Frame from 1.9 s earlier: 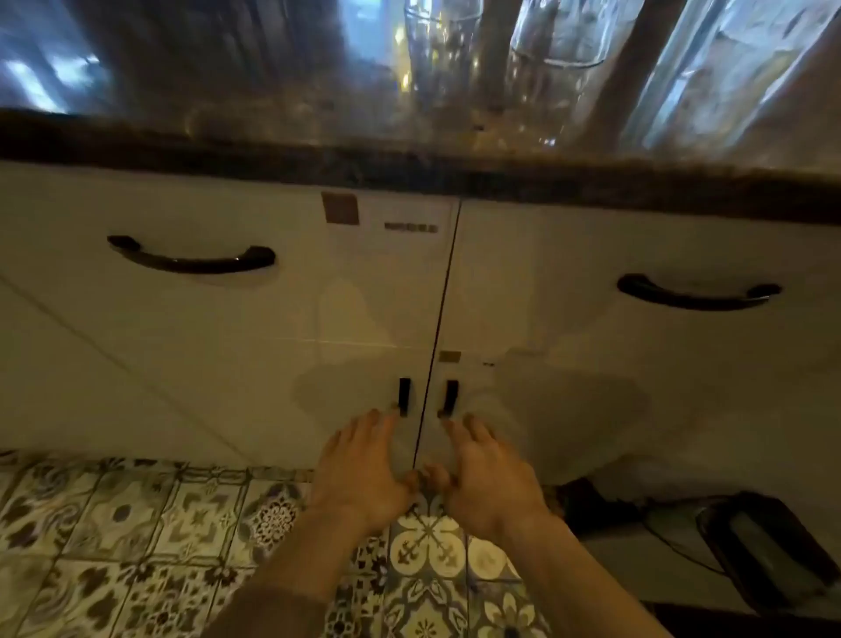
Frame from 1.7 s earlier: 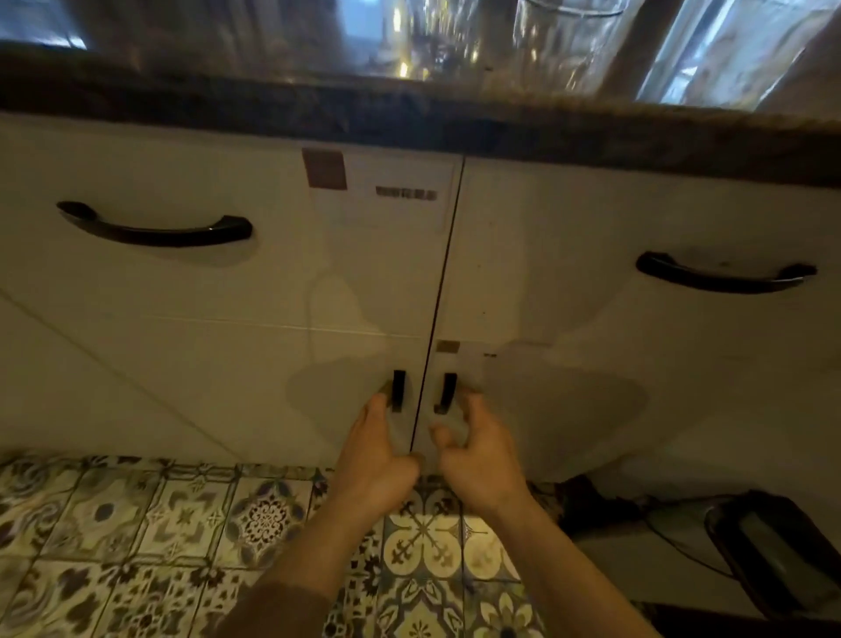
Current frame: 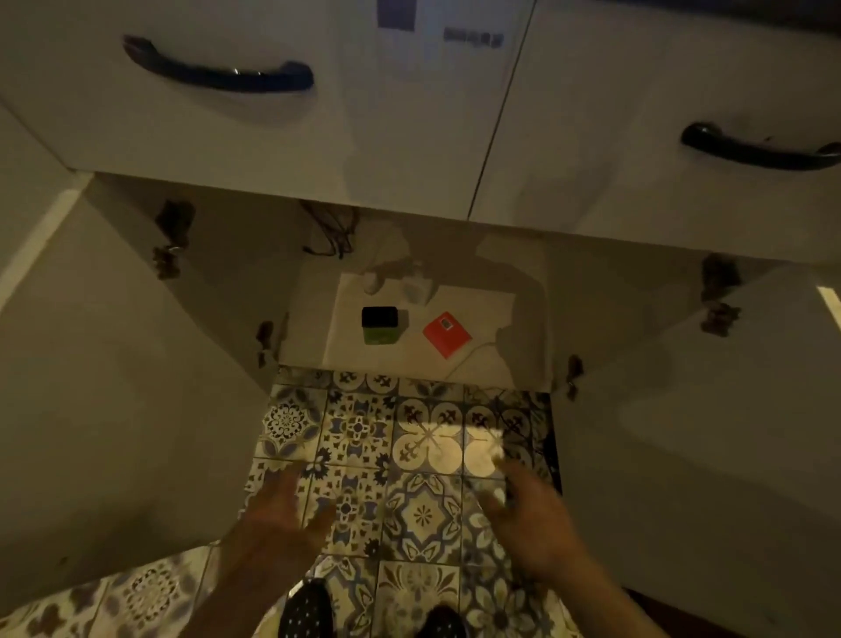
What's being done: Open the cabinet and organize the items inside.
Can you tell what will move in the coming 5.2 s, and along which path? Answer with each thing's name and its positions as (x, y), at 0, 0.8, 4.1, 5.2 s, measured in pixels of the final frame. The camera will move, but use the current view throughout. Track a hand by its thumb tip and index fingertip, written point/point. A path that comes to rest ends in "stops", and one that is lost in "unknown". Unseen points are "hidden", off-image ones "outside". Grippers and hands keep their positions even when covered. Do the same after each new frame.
green tin with black lid: (381, 325) (381, 325) (323, 262) (312, 263)
small red box: (447, 334) (447, 334) (300, 300) (316, 295)
small white pill bottle: (372, 281) (372, 281) (372, 281) (364, 297)
left hand: (334, 491)/(301, 444) (426, 393)/(407, 338) (321, 277)/(320, 244) (368, 287)/(380, 266)
right hand: (482, 495)/(495, 459) (443, 388)/(464, 342) (313, 300)/(308, 290) (420, 299)/(443, 276)

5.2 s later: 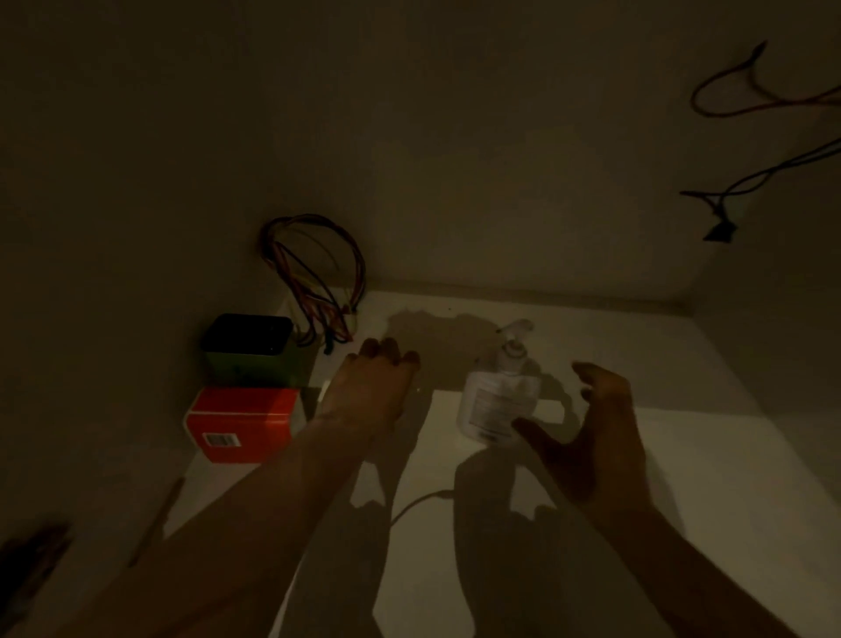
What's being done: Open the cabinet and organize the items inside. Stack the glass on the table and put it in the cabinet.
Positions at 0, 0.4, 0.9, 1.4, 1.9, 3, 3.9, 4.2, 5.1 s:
small white pill bottle: (367, 431) (362, 447) (285, 459) (208, 472) hidden (194, 490) hidden hidden hidden
white pump bottle: (498, 397) (497, 402) (329, 529) (241, 552) (152, 553) (114, 564) (114, 564) hidden hidden
left hand: (382, 405)/(409, 357) (361, 458)/(375, 428) unknown
right hand: (515, 430)/(569, 369) (501, 428)/(523, 379) (320, 579)/(341, 474) (234, 595)/(273, 487) (149, 584)/(195, 487) (535, 480)/(577, 399) unknown

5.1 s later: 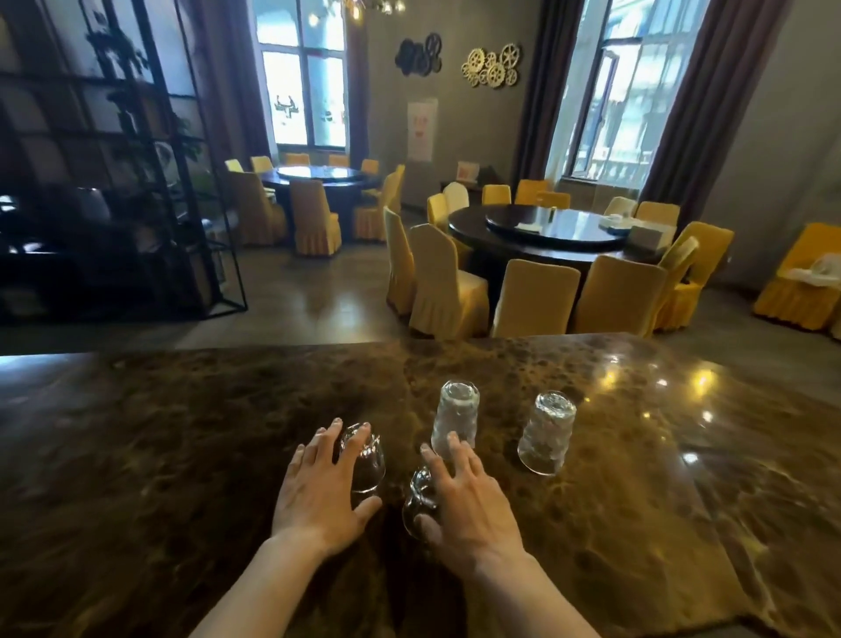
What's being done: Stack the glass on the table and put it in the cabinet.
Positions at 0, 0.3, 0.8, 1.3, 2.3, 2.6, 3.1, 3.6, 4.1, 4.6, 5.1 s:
short clear glass: (364, 460) (374, 459) (338, 445) (386, 469) (451, 452) (451, 452) (451, 452) (451, 452) (451, 452) (412, 458) (405, 436)
short clear glass: (420, 500) (418, 490) (471, 463) (479, 460) (508, 448) (508, 448) (508, 448) (508, 448) (508, 448) (480, 458) (469, 511)
tall textured glass: (456, 417) (456, 417) (456, 417) (456, 417) (464, 422) (468, 346) (570, 386) (576, 422) stops
tall textured glass: (547, 433) (547, 433) (547, 433) (547, 433) (546, 441) (574, 383) (649, 435) (641, 466) (654, 451) (647, 454) (647, 454)
left hand: (384, 495)/(363, 416) (378, 480)/(391, 410) (355, 446)/(309, 427) (410, 504)/(371, 452) (465, 432)/(480, 390) (479, 351)/(437, 340) (601, 408)/(559, 372) (600, 454)/(566, 407) (592, 444)/(540, 379) (419, 496)/(411, 416) (414, 461)/(403, 406)
right hand: (417, 514)/(426, 437) (440, 524)/(404, 457) (447, 491)/(478, 427) (459, 490)/(481, 428) (555, 434)/(532, 399) (570, 390)/(602, 379) (619, 452)/(656, 411) (614, 487)/(649, 442) (639, 449)/(677, 408) (467, 481)/(462, 412) (465, 535)/(448, 472)

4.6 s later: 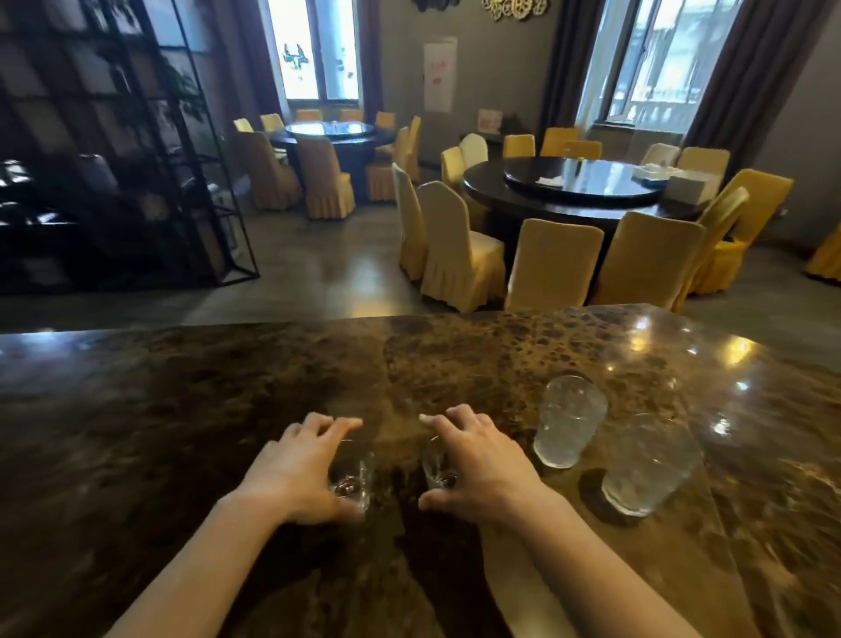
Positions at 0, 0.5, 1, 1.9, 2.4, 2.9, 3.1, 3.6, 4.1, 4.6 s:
short clear glass: (347, 474) (352, 440) (391, 436) (393, 438) (408, 447) stops
short clear glass: (443, 464) (422, 529) (361, 544) (374, 538) (385, 540) stops
tall textured glass: (569, 421) (569, 421) (569, 421) (569, 421) (569, 421) (572, 423) (569, 427) (516, 410) (473, 420) (478, 423)
tall textured glass: (649, 464) (649, 464) (649, 464) (649, 464) (649, 464) (651, 459) (649, 461) (616, 468) (488, 507) (487, 518)
left hand: (364, 511)/(365, 414) (370, 464)/(363, 398) (406, 461)/(402, 397) (404, 466)/(400, 401) (434, 433)/(417, 361) (610, 449)/(621, 362) (592, 448)/(611, 382) (533, 423)/(548, 369) (486, 431)/(502, 374) (495, 438)/(508, 380)
right hand: (422, 495)/(423, 411) (409, 565)/(397, 485) (354, 576)/(350, 490) (371, 574)/(360, 492) (430, 486)/(439, 449) (640, 471)/(660, 384) (631, 478)/(640, 394) (602, 490)/(595, 412) (479, 535)/(464, 436) (477, 546)/(462, 448)

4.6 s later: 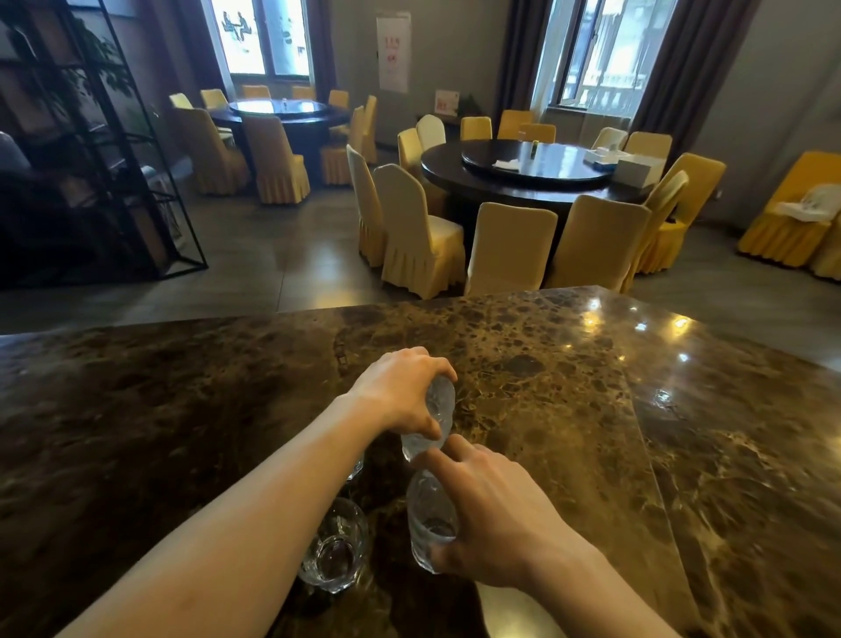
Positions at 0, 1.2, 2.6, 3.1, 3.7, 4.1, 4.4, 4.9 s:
short clear glass: (355, 466) (355, 466) (331, 449) (293, 463) outside outside outside outside
short clear glass: (332, 546) (332, 546) (348, 533) (281, 584) outside outside outside outside
left hand: (443, 432)/(457, 372) (447, 410)/(442, 340) (355, 570)/(355, 479) outside/(294, 510) outside outside outside outside
right hand: (422, 550)/(407, 448) (418, 544)/(417, 440) (343, 470)/(304, 417) (303, 495)/(259, 422) outside outside outside outside

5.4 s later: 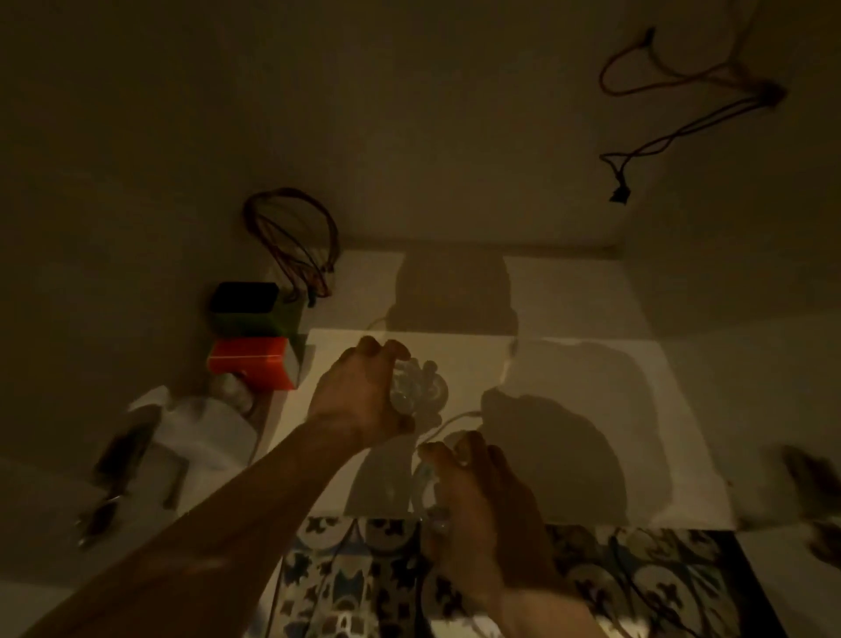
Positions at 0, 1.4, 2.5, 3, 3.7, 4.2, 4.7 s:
short clear glass: (431, 495) (388, 440) (397, 444) hidden hidden hidden hidden
short clear glass: (417, 389) (408, 366) (408, 366) (408, 366) hidden hidden hidden
left hand: (415, 425)/(407, 355) (380, 343)/(362, 308) (389, 361)/(371, 322) (510, 494)/(473, 408) unknown
right hand: (437, 514)/(420, 434) (376, 467)/(379, 397) (394, 440)/(421, 392) (559, 551)/(558, 457) unknown

